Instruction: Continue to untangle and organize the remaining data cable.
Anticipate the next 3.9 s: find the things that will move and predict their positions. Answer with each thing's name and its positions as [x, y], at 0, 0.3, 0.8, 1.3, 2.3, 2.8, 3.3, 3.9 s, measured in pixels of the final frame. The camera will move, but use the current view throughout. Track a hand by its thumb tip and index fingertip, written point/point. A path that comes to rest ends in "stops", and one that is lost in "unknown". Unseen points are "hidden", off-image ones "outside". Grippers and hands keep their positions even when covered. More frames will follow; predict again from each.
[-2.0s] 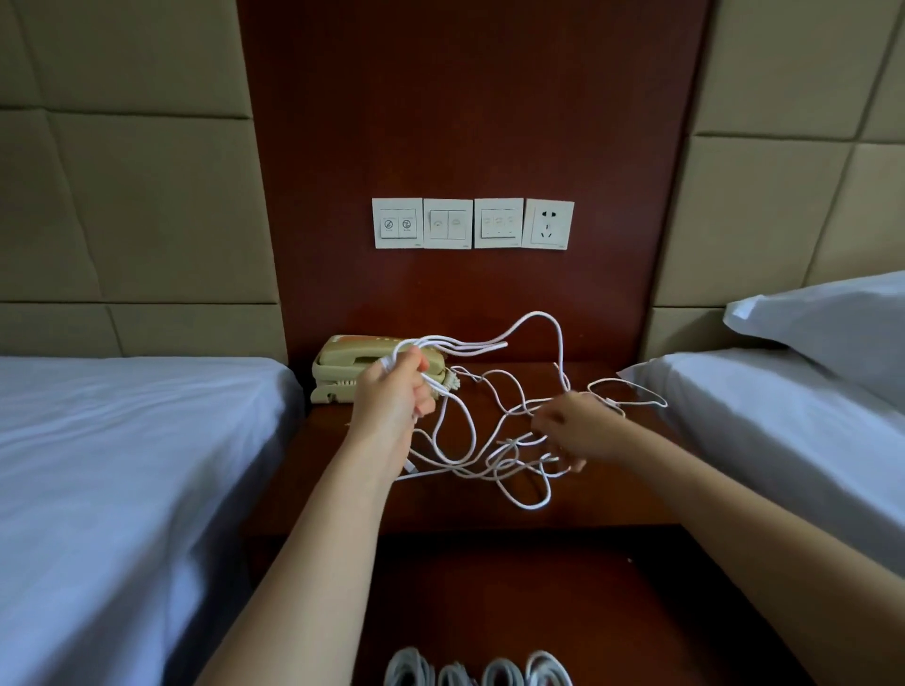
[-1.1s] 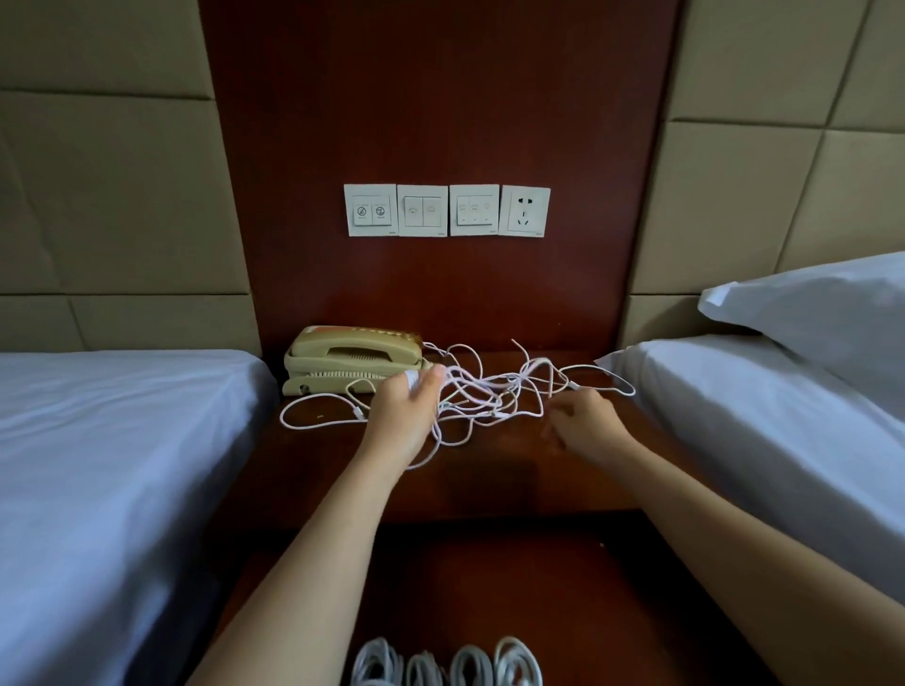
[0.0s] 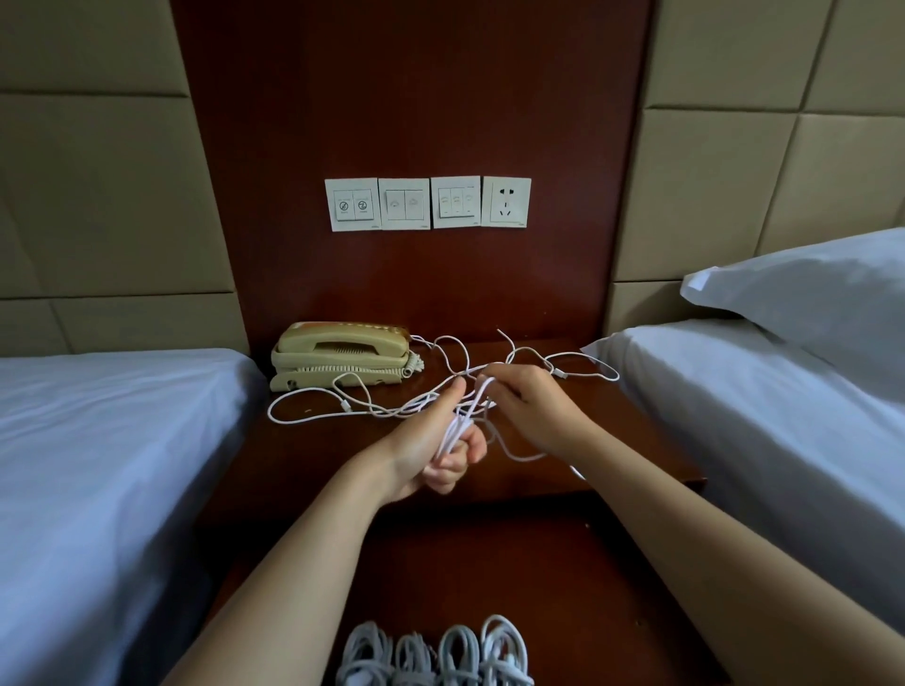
white data cable: [464, 421] [473, 426] [440, 410] [422, 419] [466, 428] [475, 418] [414, 396] [460, 426]
left hand: [465, 373]/[471, 457] [483, 375]/[483, 450] [426, 344]/[455, 388] [386, 337]/[423, 371] [458, 350]/[487, 445] [457, 337]/[495, 435] [368, 323]/[432, 371] [441, 339]/[493, 422]
right hand: [480, 380]/[488, 403] [480, 418]/[465, 419] [457, 443]/[462, 443] [459, 454]/[437, 473] [489, 331]/[510, 375] [489, 372]/[512, 411] [433, 465]/[454, 500] [455, 394]/[468, 411]

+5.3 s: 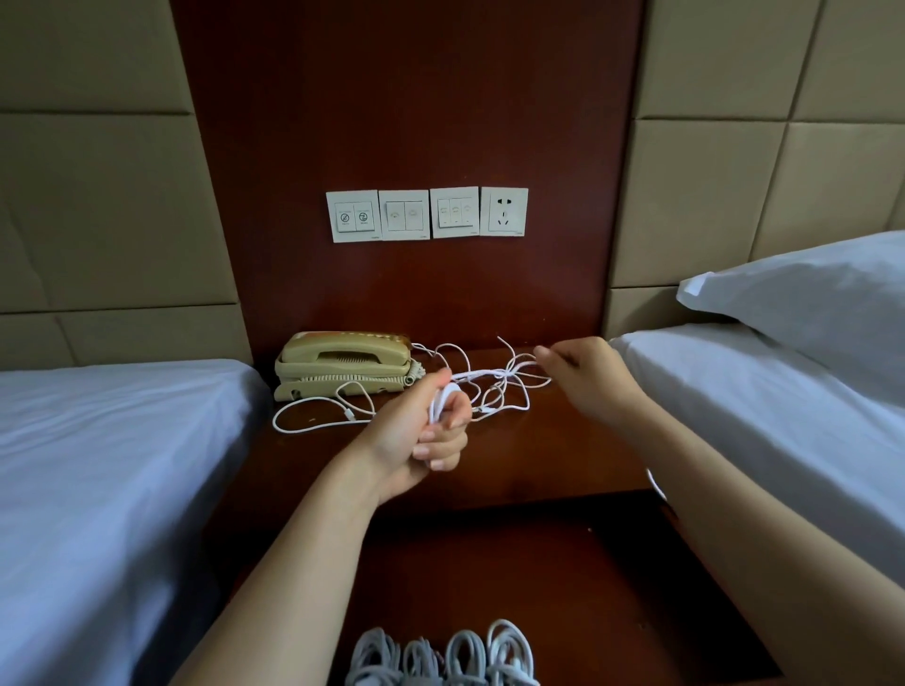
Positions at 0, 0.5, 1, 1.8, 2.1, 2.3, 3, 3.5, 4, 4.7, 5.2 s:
white data cable: [444, 402] [415, 415] [420, 420] [475, 426] [430, 421] [425, 438] [466, 480] [493, 480] [487, 472] [477, 439] [475, 450]
left hand: [458, 371]/[454, 427] [406, 360]/[430, 393] [401, 358]/[445, 398] [488, 382]/[496, 435] [403, 364]/[438, 388] [396, 361]/[440, 395] [488, 418]/[523, 460] [484, 425]/[482, 447] [448, 401]/[474, 435] [445, 390]/[473, 403] [446, 395]/[449, 452]
right hand: [533, 347]/[566, 381] [460, 441]/[501, 468] [437, 448]/[457, 469] [487, 396]/[506, 430] [465, 458]/[480, 480] [437, 466]/[469, 483] [459, 441]/[487, 441] [476, 436]/[517, 447] [472, 434]/[501, 462] [480, 404]/[509, 451] [502, 393]/[515, 429]

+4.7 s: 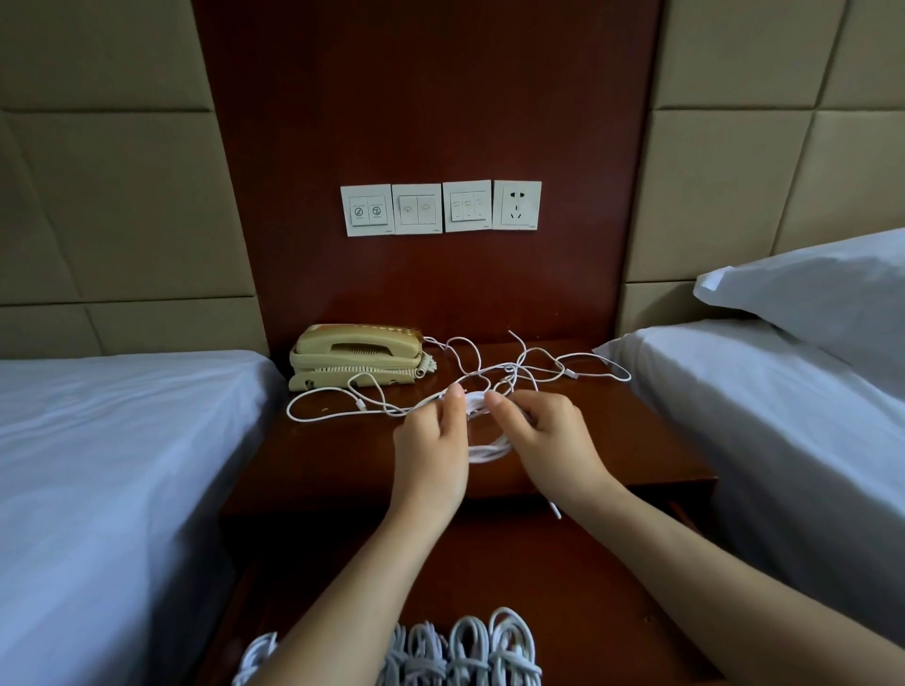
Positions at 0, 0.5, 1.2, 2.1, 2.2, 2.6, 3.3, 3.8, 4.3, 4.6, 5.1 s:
white data cable: [482, 429] [480, 439] [444, 419] [477, 414] [457, 404] [455, 416] [488, 407] [492, 410] [483, 410] [485, 412] [482, 427]
left hand: [451, 379]/[480, 393] [453, 384]/[455, 441] [397, 371]/[402, 425] [447, 382]/[459, 432] [418, 377]/[431, 427] [426, 375]/[430, 433] [476, 405]/[478, 427] [484, 416]/[494, 408] [488, 414]/[478, 397] [482, 420]/[488, 408] [480, 427]/[500, 413]
right hand: [486, 394]/[513, 440] [508, 384]/[520, 419] [429, 465]/[445, 477] [479, 416]/[481, 444] [458, 435]/[471, 464] [466, 412]/[473, 421] [499, 398]/[498, 421] [496, 406]/[503, 416] [489, 427]/[489, 418] [507, 467]/[507, 443] [489, 409]/[490, 422]

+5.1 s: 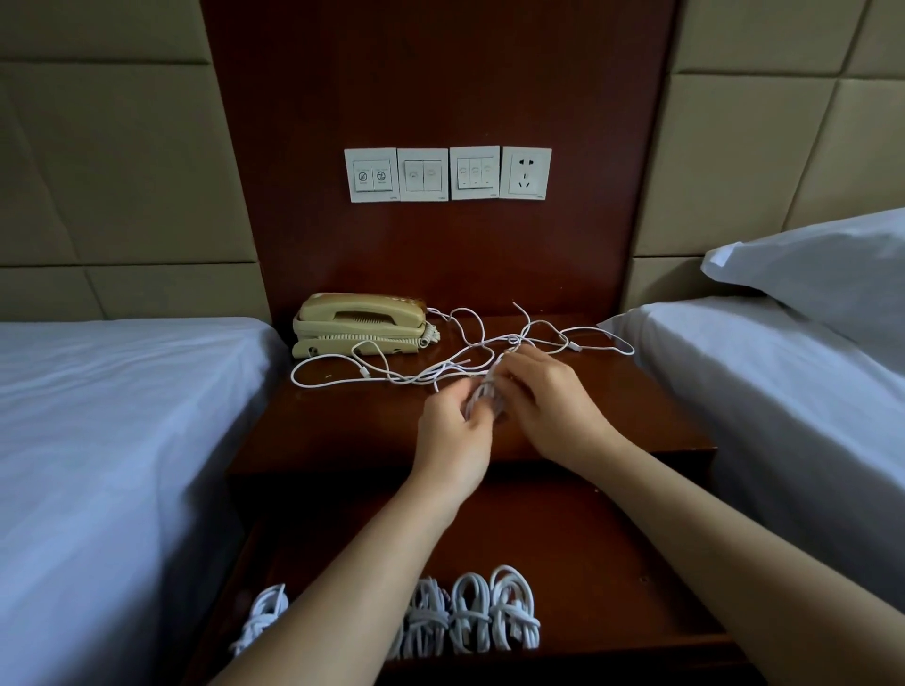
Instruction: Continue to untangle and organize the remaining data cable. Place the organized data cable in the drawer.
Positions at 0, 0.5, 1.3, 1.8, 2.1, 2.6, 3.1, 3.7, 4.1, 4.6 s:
white data cable: [488, 392] [495, 380] [498, 387] [525, 511] [555, 587] [556, 615] [552, 602] stops
off-white data cable: [461, 362] [461, 362] [461, 362] [461, 362] [461, 362] [461, 362] [461, 362] [461, 362] [461, 362] [486, 366]
left hand: [486, 392]/[506, 378] [488, 385]/[501, 364] [491, 393]/[510, 375] [524, 481]/[530, 484] [545, 547]/[542, 547] [553, 585]/[534, 585] [522, 521]/[509, 521] [428, 423]/[424, 397] [447, 407]/[445, 372] [455, 406]/[450, 369]
right hand: [495, 374]/[496, 387] [503, 374]/[501, 380] [507, 363]/[500, 360] [521, 463]/[515, 468] [539, 544]/[542, 546] [538, 577]/[543, 585] [532, 486]/[529, 499] [493, 420]/[490, 382] [459, 402]/[468, 361] [458, 394]/[465, 382]

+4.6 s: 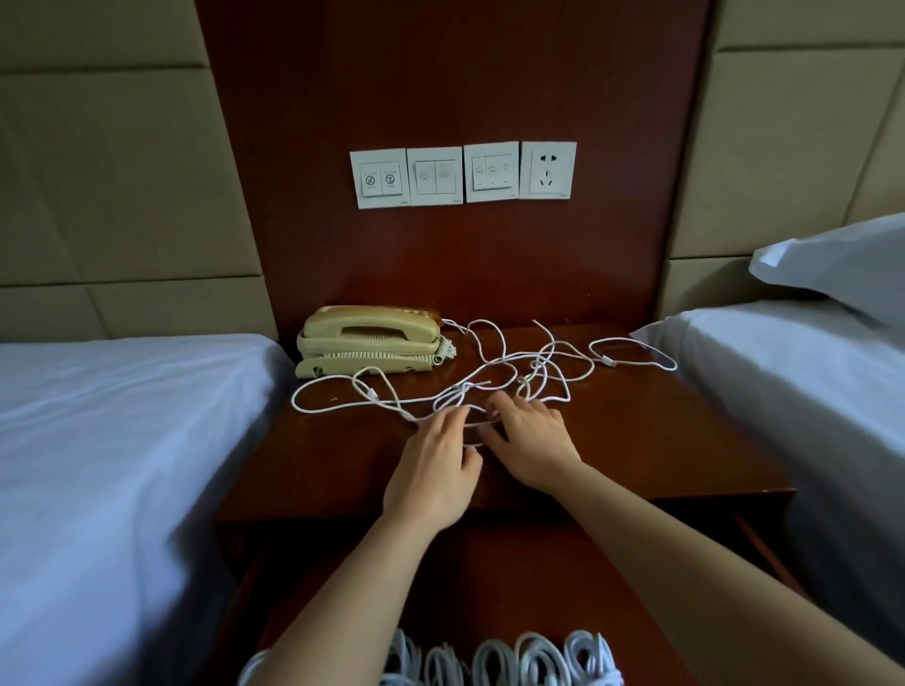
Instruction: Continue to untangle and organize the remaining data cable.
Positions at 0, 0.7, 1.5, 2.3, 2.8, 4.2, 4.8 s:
off-white data cable: [509, 389] [514, 401] [535, 402] [534, 405] [531, 406] [549, 373] [524, 388]
left hand: [474, 436]/[468, 392] [437, 416]/[441, 425] [387, 405]/[390, 432] [475, 425]/[475, 444] [441, 433]/[451, 453] [432, 422]/[443, 436] [493, 405]/[522, 441]
right hand: [477, 421]/[485, 405] [580, 389]/[577, 395] [621, 400]/[620, 411] [503, 410]/[502, 381] [543, 386]/[535, 396] [561, 349]/[549, 377] [526, 360]/[511, 380]

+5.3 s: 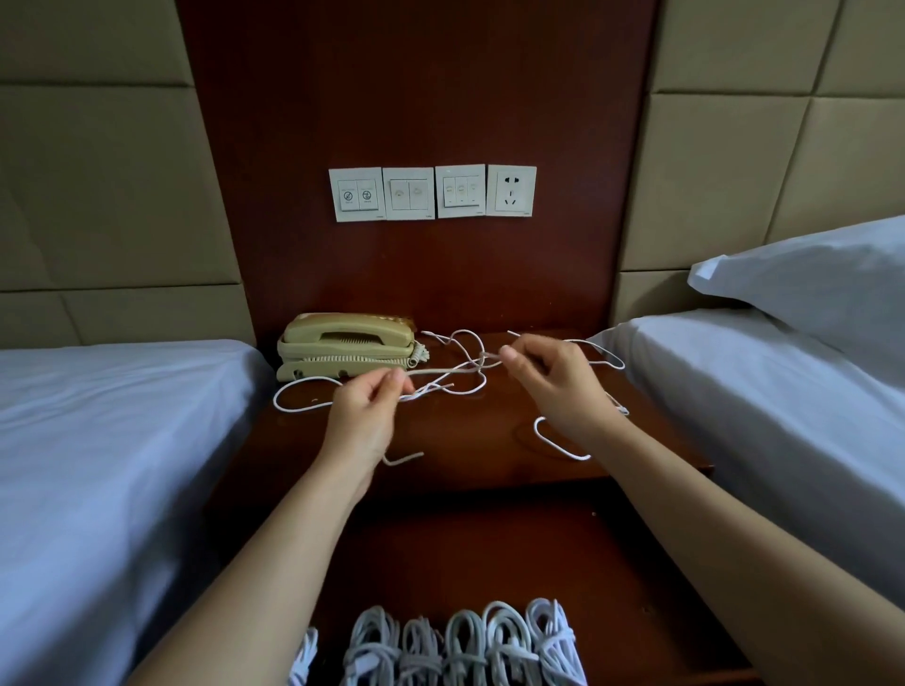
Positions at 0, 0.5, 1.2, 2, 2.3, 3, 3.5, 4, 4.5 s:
off-white data cable: [474, 368] [485, 387] [482, 359] [481, 362] [480, 388] [534, 411] [539, 360] [463, 403] [453, 412]
left hand: [396, 368]/[413, 392] [438, 384]/[446, 408] [428, 397]/[420, 436] [442, 382]/[434, 425] [444, 370]/[429, 408] [409, 379]/[424, 417] [440, 395]/[448, 426] [469, 378]/[447, 439] [460, 363]/[437, 442]
right hand: [501, 350]/[512, 378] [504, 384]/[503, 392] [520, 351]/[522, 376] [506, 360]/[498, 387] [491, 386]/[486, 400] [430, 461]/[442, 478] [439, 389]/[452, 409] [462, 352]/[478, 383] [450, 369]/[468, 405]

